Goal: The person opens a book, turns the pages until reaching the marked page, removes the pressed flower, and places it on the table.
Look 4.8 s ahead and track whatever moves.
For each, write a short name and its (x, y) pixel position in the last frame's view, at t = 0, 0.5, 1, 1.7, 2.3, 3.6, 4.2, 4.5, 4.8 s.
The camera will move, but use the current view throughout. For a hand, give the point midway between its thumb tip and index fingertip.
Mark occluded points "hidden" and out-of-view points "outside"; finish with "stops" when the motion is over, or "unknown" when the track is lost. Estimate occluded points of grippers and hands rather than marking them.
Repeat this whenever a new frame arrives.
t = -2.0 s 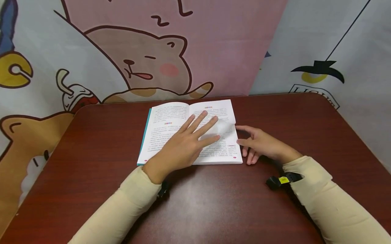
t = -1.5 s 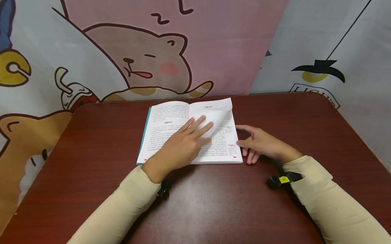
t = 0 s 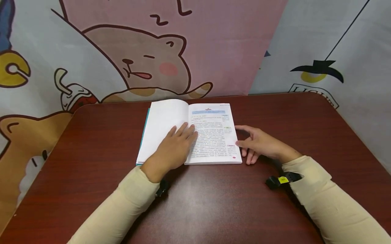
left hand: (197, 137) (203, 142) (211, 152) (211, 151) (211, 152) (215, 143) (215, 139) (214, 136) (212, 138)

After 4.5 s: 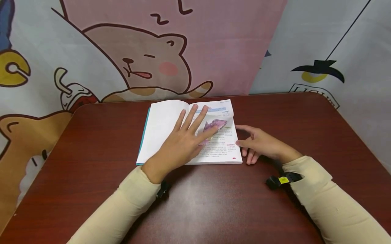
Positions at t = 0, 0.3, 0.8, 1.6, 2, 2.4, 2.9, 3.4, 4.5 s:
left hand: (214, 136) (212, 138) (207, 142) (205, 140) (203, 139) (199, 138) (198, 138) (206, 143) (210, 150)

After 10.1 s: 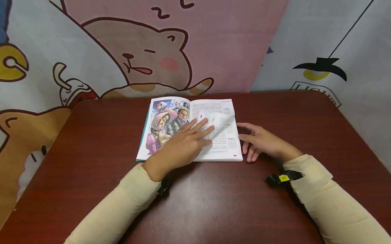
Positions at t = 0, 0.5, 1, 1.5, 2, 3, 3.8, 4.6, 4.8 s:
left hand: (211, 143) (210, 143) (207, 140) (204, 139) (204, 138) (202, 135) (200, 134) (195, 134) (194, 134)

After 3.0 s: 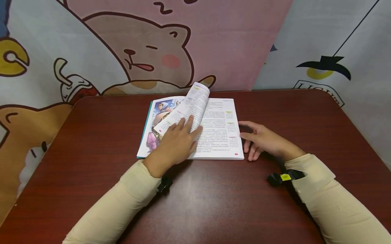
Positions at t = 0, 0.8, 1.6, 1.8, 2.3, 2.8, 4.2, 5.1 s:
left hand: (204, 134) (202, 132) (197, 132) (195, 132) (198, 134) (200, 135) (214, 147) (213, 148)

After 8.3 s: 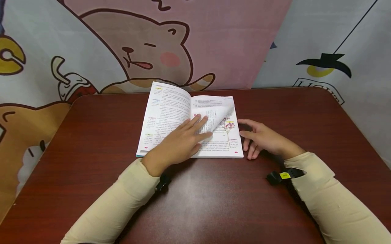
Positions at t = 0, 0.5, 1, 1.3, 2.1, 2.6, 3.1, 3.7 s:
left hand: (210, 139) (211, 138) (212, 137) (210, 136) (204, 135) stops

